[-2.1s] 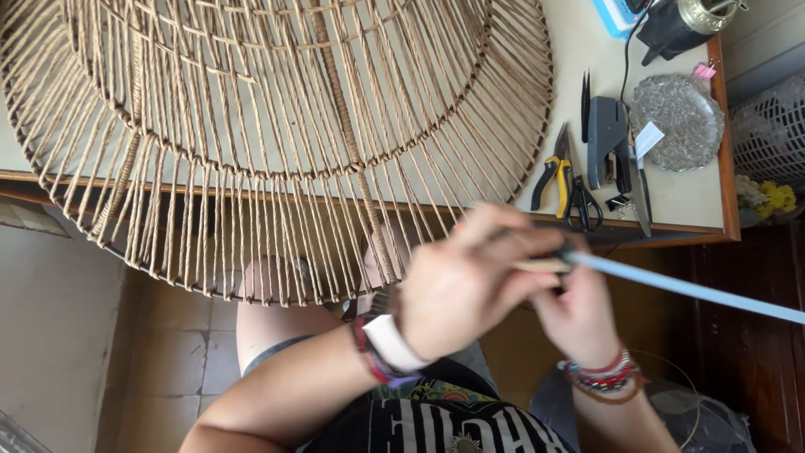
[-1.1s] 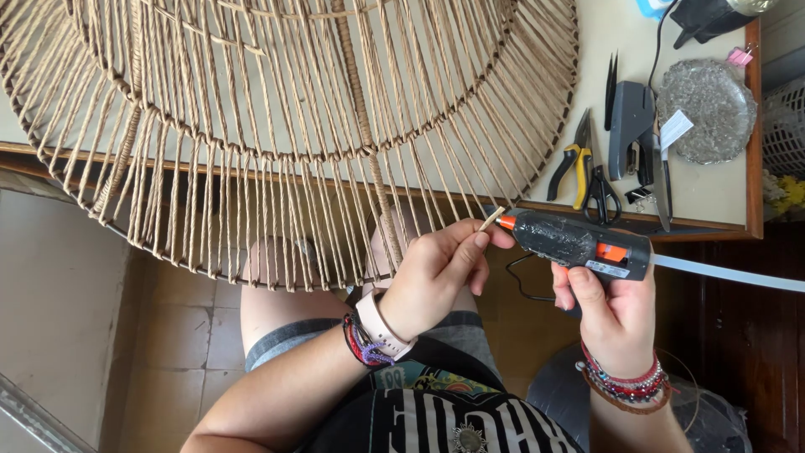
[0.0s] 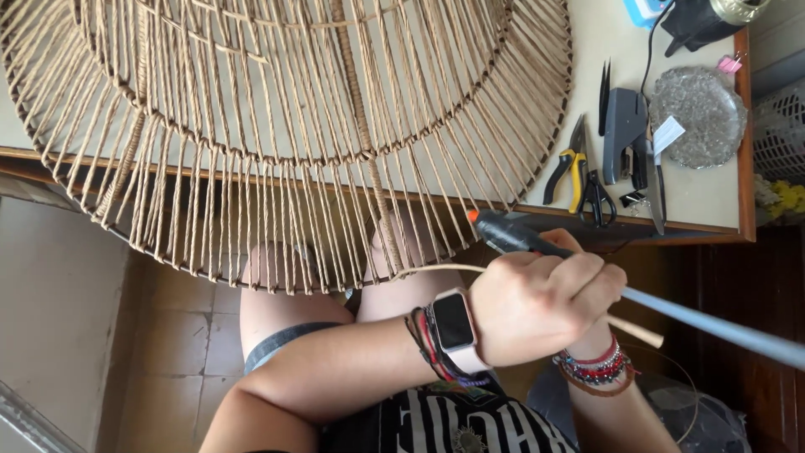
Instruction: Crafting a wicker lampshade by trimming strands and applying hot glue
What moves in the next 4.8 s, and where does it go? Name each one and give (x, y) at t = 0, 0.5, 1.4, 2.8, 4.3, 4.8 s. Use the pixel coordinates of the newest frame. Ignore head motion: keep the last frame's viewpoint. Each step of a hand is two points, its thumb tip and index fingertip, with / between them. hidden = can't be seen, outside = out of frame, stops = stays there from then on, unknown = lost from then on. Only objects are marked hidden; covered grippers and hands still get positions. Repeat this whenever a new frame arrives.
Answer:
black hot glue gun: (518, 238) (511, 231) (561, 251) (577, 250) (729, 110) hidden
tan wicker strand: (633, 330) (585, 297) (486, 213) (502, 214) (486, 161) (346, 167)
left hand: (604, 275)/(597, 282) (595, 289)/(599, 258) (475, 228)/(491, 236) (491, 229)/(504, 241) (483, 175)/(510, 188) (304, 167)/(341, 137)
right hand: (524, 255)/(529, 237) (520, 270)/(531, 245) (545, 262)/(532, 289) (556, 256)/(554, 289) (584, 196)/(572, 181) (369, 169)/(364, 169)

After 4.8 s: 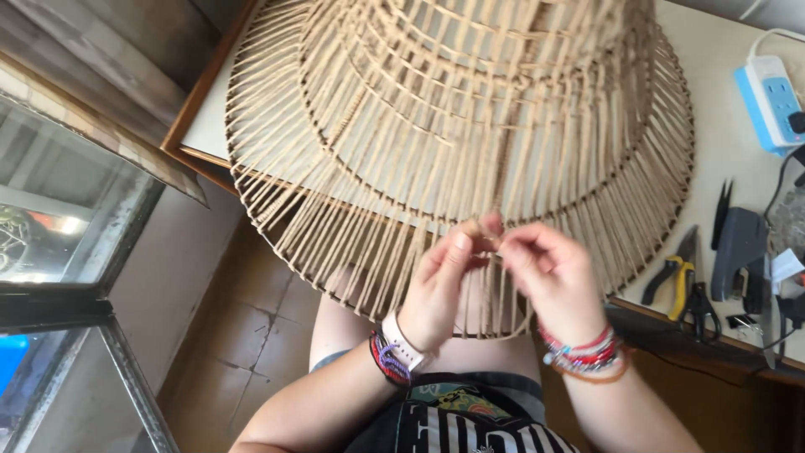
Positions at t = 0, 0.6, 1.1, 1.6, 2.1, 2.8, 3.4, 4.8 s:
tan wicker strand: (491, 244) (503, 169) (483, 165) (484, 168) (479, 175) (473, 178) (471, 178) (450, 186)
yellow and black needle-nose pliers: (679, 266) (679, 266) (679, 266) (679, 266) (679, 266) (679, 266) (679, 266) (696, 252)
left hand: (464, 240)/(495, 221) (438, 155)/(424, 144) (445, 153)/(448, 125) (454, 147)/(464, 125) (453, 141)/(460, 133) (455, 137)/(452, 139) (455, 135)/(451, 139) (431, 149)/(438, 139)
right hand: (505, 248)/(500, 246) (512, 173)/(526, 181) (498, 175)/(511, 178) (494, 179)/(510, 180) (488, 184)/(503, 186) (481, 192)/(496, 194) (478, 191)/(491, 194) (678, 270)/(694, 266)

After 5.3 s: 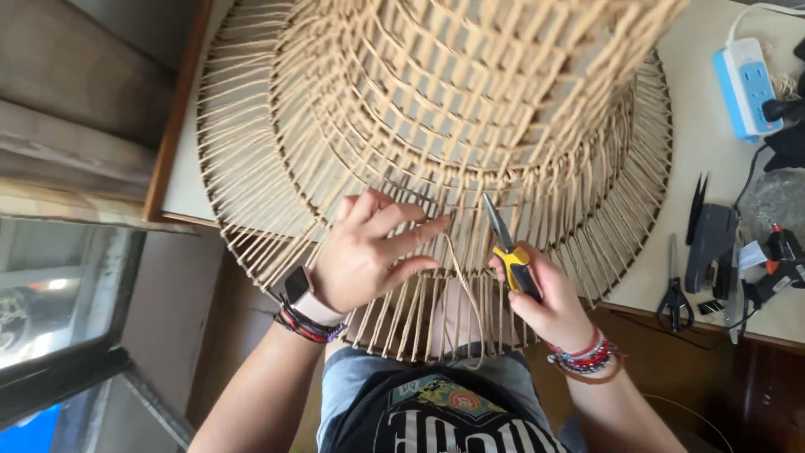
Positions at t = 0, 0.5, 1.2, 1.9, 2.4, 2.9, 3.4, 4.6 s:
tan wicker strand: (453, 255) (449, 255) (432, 234) (419, 234) (411, 236) (409, 237) (425, 232) (417, 236)
yellow and black needle-nose pliers: (511, 255) (504, 274) (505, 288) (446, 274) (452, 274) stops
left hand: (441, 265)/(445, 223) (464, 262)/(448, 256) (433, 238)/(429, 236) (423, 240)/(423, 241) (407, 223)/(402, 230) (403, 244)/(385, 254) (424, 237)/(429, 243) (423, 249)/(432, 261)
right hand: (508, 292)/(498, 254) (504, 312)/(478, 292) (519, 325)/(492, 316) (446, 311)/(432, 308) (454, 304)/(446, 311) (457, 304)/(449, 311) (462, 303)/(446, 311) (457, 293)/(454, 290)

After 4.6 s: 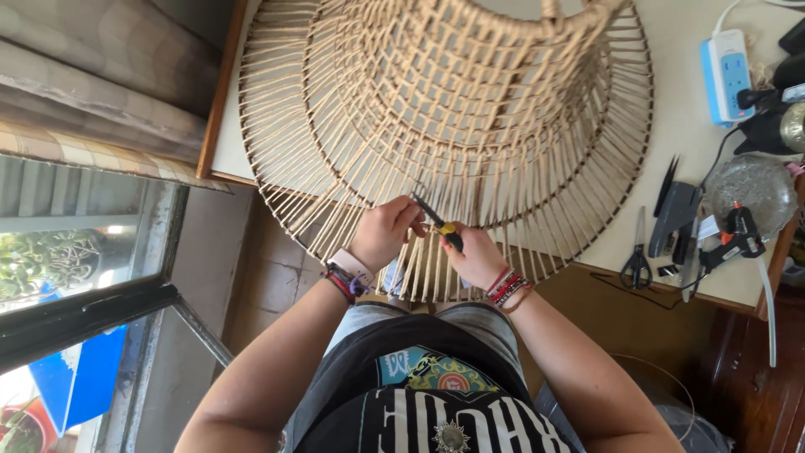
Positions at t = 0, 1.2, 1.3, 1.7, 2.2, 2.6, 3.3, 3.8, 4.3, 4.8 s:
yellow and black needle-nose pliers: (444, 229) (613, 228) (618, 222) (632, 207) stops
dark gray stapler: (674, 218) (697, 218) (691, 217) (733, 203) (528, 244) (474, 247) (436, 227) (432, 225) (435, 227) (446, 237)
left hand: (417, 211)/(424, 221) (610, 243)/(615, 203) (614, 240)/(624, 198) (685, 237)/(656, 203) (497, 249)/(467, 228) (415, 213)/(413, 214) (407, 210)/(411, 207) (406, 206)/(409, 205) (408, 210)/(410, 211) (407, 207)/(416, 214)
right hand: (445, 248)/(443, 247) (634, 251)/(683, 237) (629, 248)/(678, 235) (690, 228)/(669, 227) (519, 278)/(510, 263) (475, 270)/(482, 265) (431, 253)/(439, 250) (428, 253)/(441, 249) (435, 246)/(445, 249) (448, 262)/(449, 256)

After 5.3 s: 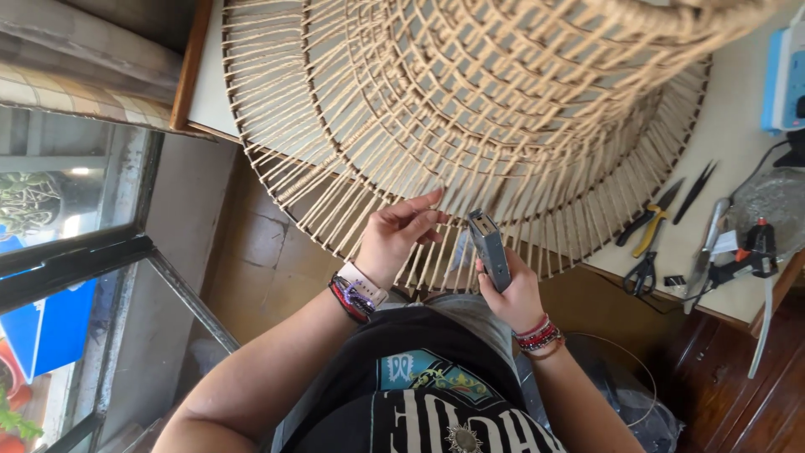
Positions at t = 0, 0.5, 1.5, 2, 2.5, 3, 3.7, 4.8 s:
yellow and black needle-nose pliers: (655, 211) (655, 211) (643, 202) (615, 249) (519, 247) (523, 251) (510, 222) (525, 233)
dark gray stapler: (491, 250) (588, 253) (677, 200) (700, 214) stops
left hand: (437, 216)/(441, 192) (580, 268)/(595, 245) (655, 191)/(643, 181) (624, 238)/(617, 242) (432, 203)/(461, 212) (452, 221)/(455, 206) (447, 219)/(449, 212) (453, 214)/(453, 210)
right hand: (480, 274)/(482, 265) (567, 282)/(575, 272) (652, 213)/(692, 216) (584, 300)/(606, 231) (526, 286)/(521, 274) (543, 278)/(520, 258) (536, 210)/(527, 201) (552, 250)/(538, 226)

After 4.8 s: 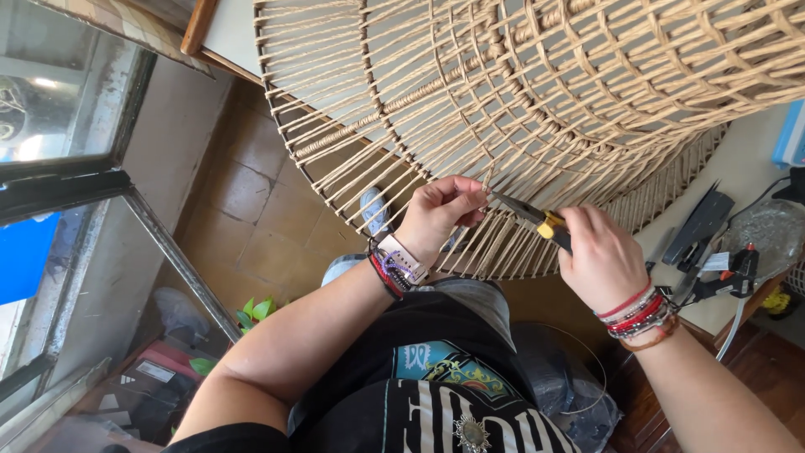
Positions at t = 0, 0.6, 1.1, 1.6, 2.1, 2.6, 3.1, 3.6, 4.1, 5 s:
tan wicker strand: (485, 185) (493, 183) (489, 184) (490, 185) (486, 187) (486, 186) (486, 183) (486, 185) (504, 192) hidden
yellow and black needle-nose pliers: (548, 225) (561, 214) (547, 226) (545, 227) (538, 230) (528, 224) (532, 218) (529, 217) (555, 225) (610, 266)
left hand: (485, 196)/(484, 191) (493, 196)/(490, 193) (493, 197)/(489, 192) (489, 202)/(486, 197) (483, 201)/(483, 198) (484, 203)/(480, 199) (484, 204)/(483, 194) (487, 204)/(486, 192) (514, 211)/(511, 209) (614, 252)/(594, 243)
right hand: (573, 245)/(564, 220) (593, 199)/(587, 199) (571, 249)/(564, 225) (562, 254)/(548, 213) (553, 258)/(552, 221) (549, 247)/(544, 217) (548, 246)/(542, 212) (550, 242)/(542, 220) (577, 255)/(574, 219) (596, 289)/(615, 269)

